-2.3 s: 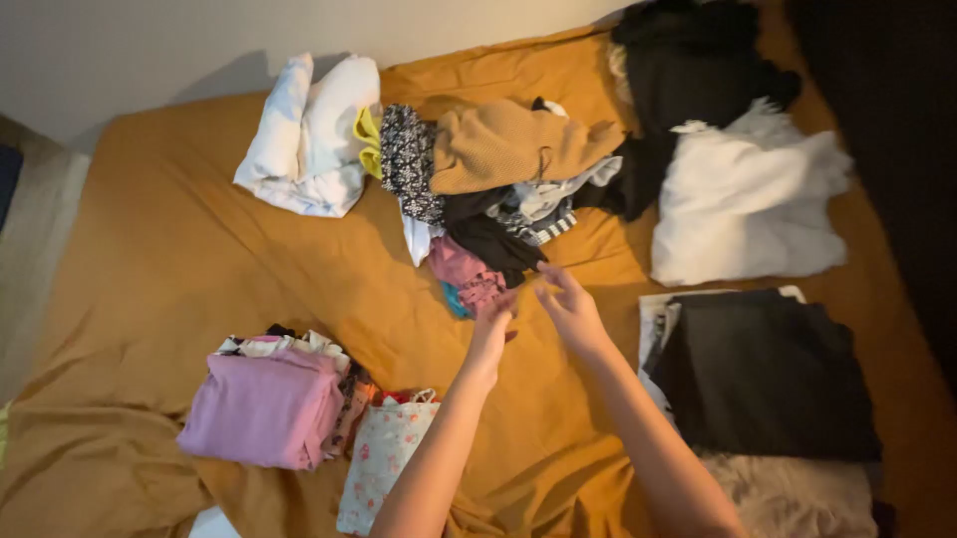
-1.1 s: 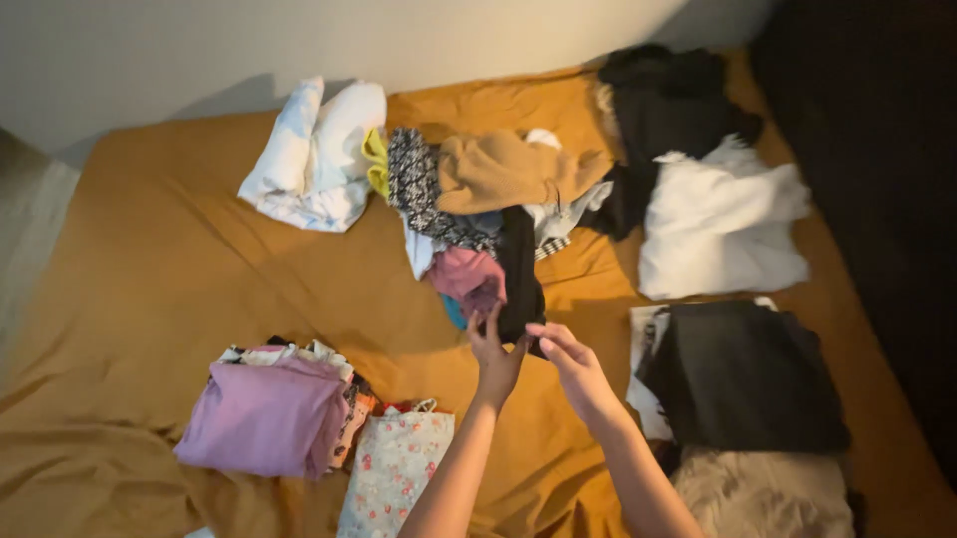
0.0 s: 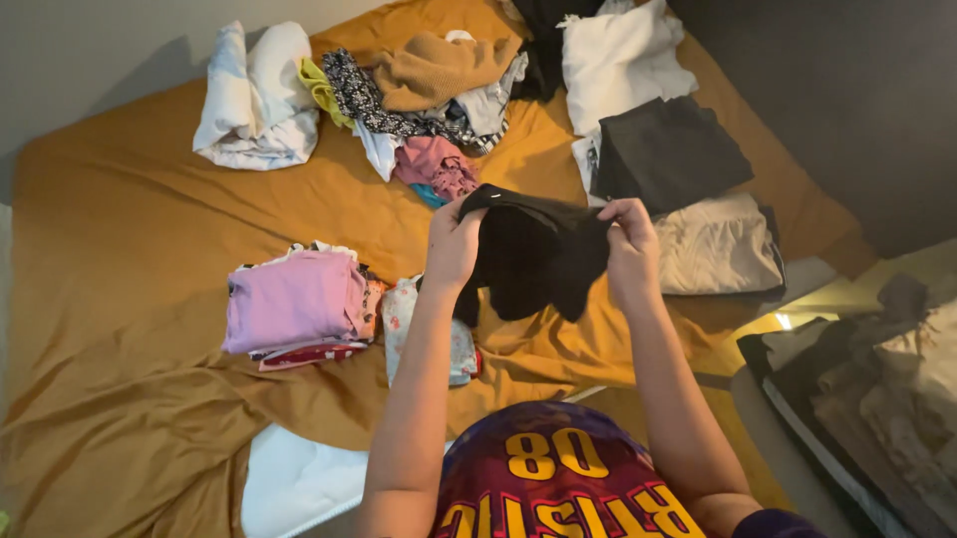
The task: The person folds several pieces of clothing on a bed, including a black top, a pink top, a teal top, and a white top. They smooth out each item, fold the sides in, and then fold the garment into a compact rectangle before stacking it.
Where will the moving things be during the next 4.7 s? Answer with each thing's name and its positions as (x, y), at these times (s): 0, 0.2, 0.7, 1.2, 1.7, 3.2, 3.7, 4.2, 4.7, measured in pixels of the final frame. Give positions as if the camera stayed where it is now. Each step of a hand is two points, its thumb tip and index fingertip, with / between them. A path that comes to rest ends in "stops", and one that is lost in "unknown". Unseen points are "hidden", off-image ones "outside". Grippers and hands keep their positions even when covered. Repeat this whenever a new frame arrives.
black short-sleeved top: (535, 251) (525, 260) (529, 262) (551, 293) (518, 279) (482, 274) (524, 261) (514, 261) (510, 293)
left hand: (486, 207)/(496, 205) (490, 193)/(483, 196) (471, 201)/(468, 188) (567, 268)/(555, 215) (506, 238)/(497, 229) (539, 232)/(542, 196) (456, 255)/(454, 244) (451, 298)/(449, 308) (423, 344)/(434, 343)
right hand: (608, 230)/(606, 217) (552, 261)/(583, 233) (604, 229)/(606, 214) (559, 243)/(556, 237) (547, 280)/(551, 278) (547, 288)/(532, 271) (604, 211)/(614, 208) (593, 262)/(607, 253) (591, 302)/(589, 301)

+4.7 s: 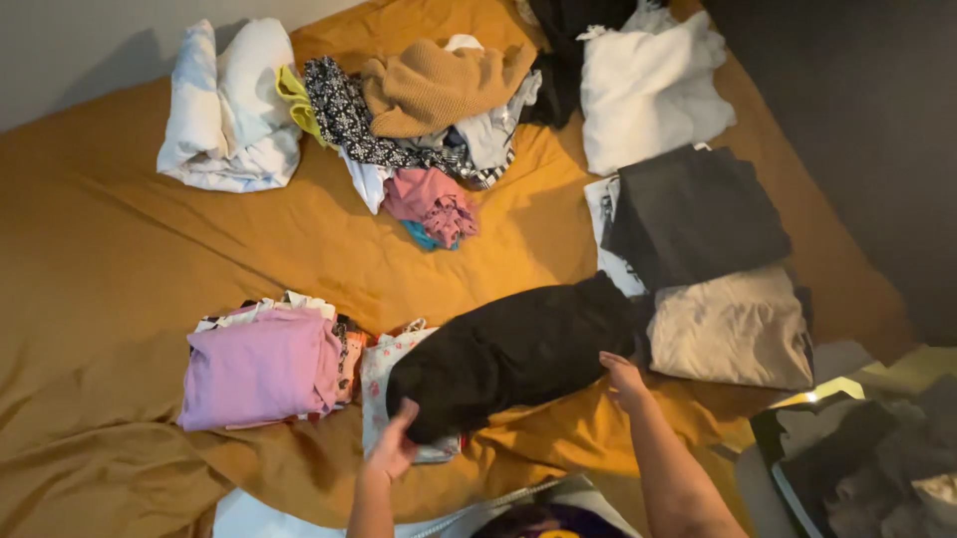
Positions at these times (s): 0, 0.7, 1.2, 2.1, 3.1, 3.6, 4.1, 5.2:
black short-sleeved top: (511, 347) (514, 353) (474, 321) (526, 354) (509, 352) (522, 388) (529, 369) (584, 301)
left hand: (409, 402)/(422, 394) (437, 404)/(430, 412) (291, 329)/(307, 301) (418, 350)/(427, 340) (357, 428)/(348, 430) (344, 449)/(360, 442) (411, 369)/(399, 350) (338, 411)/(349, 337)
right hand: (600, 357)/(598, 352) (611, 377)/(616, 383) (689, 268)/(689, 265) (638, 350)/(617, 341) (669, 412)/(671, 425) (702, 437)/(709, 450) (655, 386)/(658, 374) (829, 380)/(818, 356)

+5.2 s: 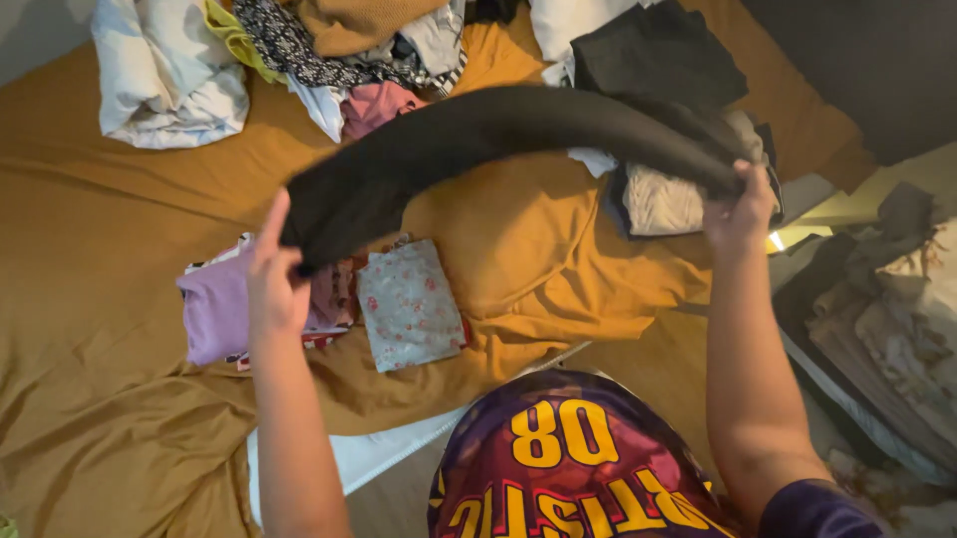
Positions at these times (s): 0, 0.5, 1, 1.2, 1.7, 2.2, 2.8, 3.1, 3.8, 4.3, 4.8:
black short-sleeved top: (501, 123) (501, 281) (500, 255) (507, 243) (506, 253) (503, 257) (533, 187) (501, 283) (505, 197) (512, 229) (507, 208)
left hand: (295, 259)/(290, 193) (345, 385)/(365, 366) (382, 306)/(383, 277) (376, 287)/(379, 286) (386, 290)/(382, 301) (361, 253)/(346, 245) (332, 222)/(316, 222) (371, 311)/(362, 311) (336, 157)/(338, 165) (383, 266)/(361, 273) (328, 180)/(329, 183)
right hand: (744, 162)/(734, 145) (667, 313)/(672, 314) (638, 307)/(636, 290) (661, 300)/(660, 290) (665, 252)/(659, 262) (658, 256)/(661, 250) (722, 207)/(730, 224) (656, 302)/(677, 316) (681, 164)/(679, 159) (664, 233)/(660, 253) (725, 196)/(717, 199)

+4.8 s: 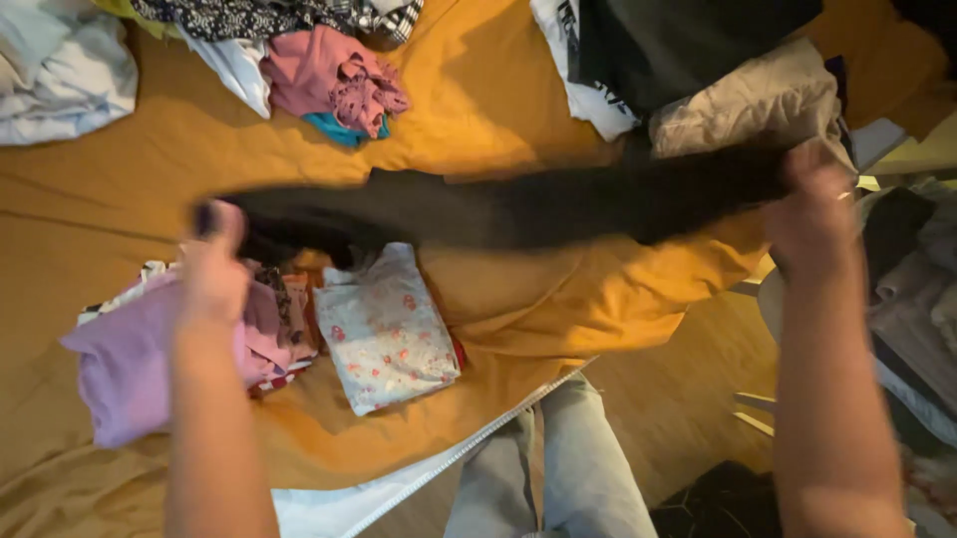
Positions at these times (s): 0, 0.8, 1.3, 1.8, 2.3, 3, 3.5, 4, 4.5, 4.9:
black short-sleeved top: (501, 209) (485, 237) (492, 221) (505, 218) (505, 218) (505, 218) (494, 233) (565, 145) (556, 225) (570, 219)
stack of folded clothes with beige garment on top: (752, 105) (752, 105) (764, 112) (818, 60) outside (866, 111) (850, 119) stops
left hand: (221, 207)/(231, 191) (334, 321)/(319, 327) (462, 282)/(436, 239) (438, 260)/(406, 237) (416, 279)/(384, 263) (409, 293)/(376, 276) (419, 299)/(386, 270) (287, 185)/(264, 194) (328, 318)/(324, 300) (274, 201)/(264, 205)
right hand: (819, 187)/(806, 191) (670, 241)/(663, 249) (736, 170)/(708, 181) (799, 103)/(830, 109) outside (889, 123)/(912, 136) (695, 211)/(729, 181) (854, 165)/(874, 152) (765, 319)/(765, 301) (839, 228)/(853, 211)

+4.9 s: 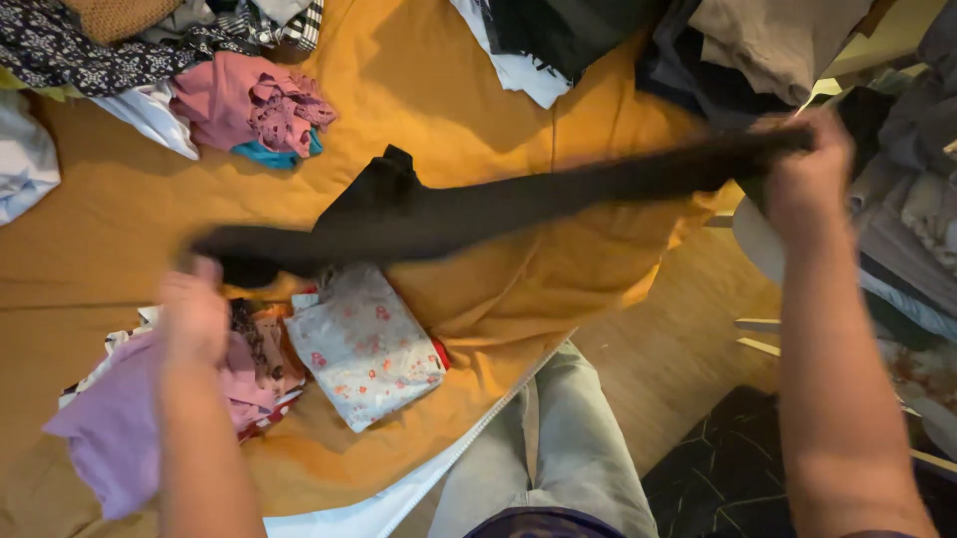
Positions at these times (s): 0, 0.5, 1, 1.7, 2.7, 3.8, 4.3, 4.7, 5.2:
black short-sleeved top: (486, 209) (501, 177) (492, 227) (480, 110) (497, 230) (495, 229) (498, 240) (497, 242) (504, 250)
left hand: (213, 261)/(210, 266) (233, 313)/(234, 305) (289, 310)/(294, 299) (103, 153)/(106, 131) (296, 324)/(293, 333) (283, 342)/(292, 340) (309, 363)/(293, 373) (295, 363)/(302, 359) (319, 372)/(312, 374)
right hand: (768, 147)/(775, 127) (808, 171)/(796, 181) (730, 214)/(731, 205) (848, 87)/(845, 79) (732, 259)/(726, 263) (742, 238)/(738, 238) (712, 264)/(719, 276) (712, 262)/(723, 276) (718, 269)/(727, 282)

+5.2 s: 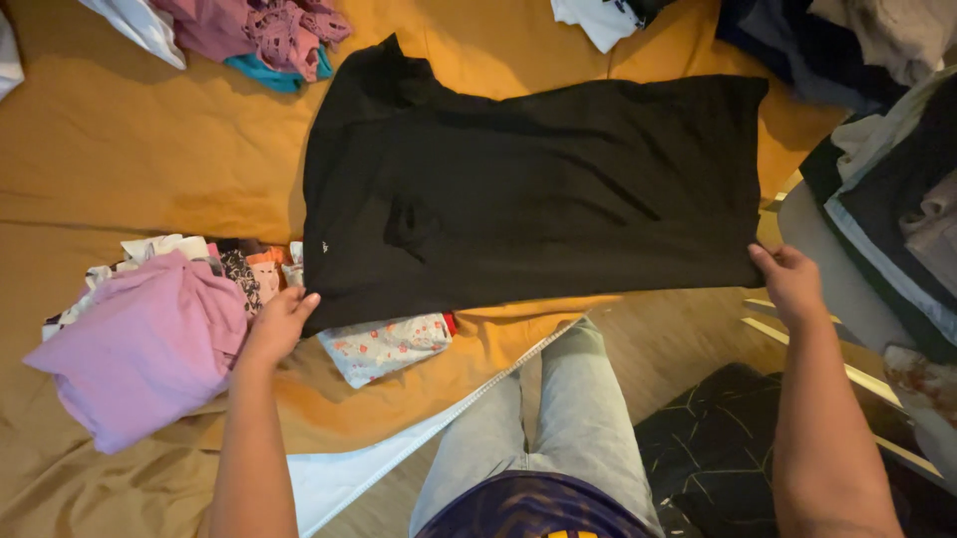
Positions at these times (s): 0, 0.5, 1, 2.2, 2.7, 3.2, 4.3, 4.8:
black short-sleeved top: (531, 196) (527, 199) (521, 193) (521, 236) (524, 235) (524, 195) (508, 146) (589, 104)
left hand: (318, 300)/(310, 301) (311, 287)/(296, 283) (323, 134)/(322, 106) (351, 263)/(337, 260) (363, 208)/(329, 192) (327, 160)/(311, 153) (348, 154)/(335, 151) (658, 149)/(637, 85)
right hand: (754, 247)/(759, 262) (747, 254)/(753, 265) (728, 132)/(742, 98) (727, 218)/(744, 200) (725, 188)/(734, 181) (737, 131)/(751, 123) (497, 158)/(513, 109) (664, 117)/(655, 119)

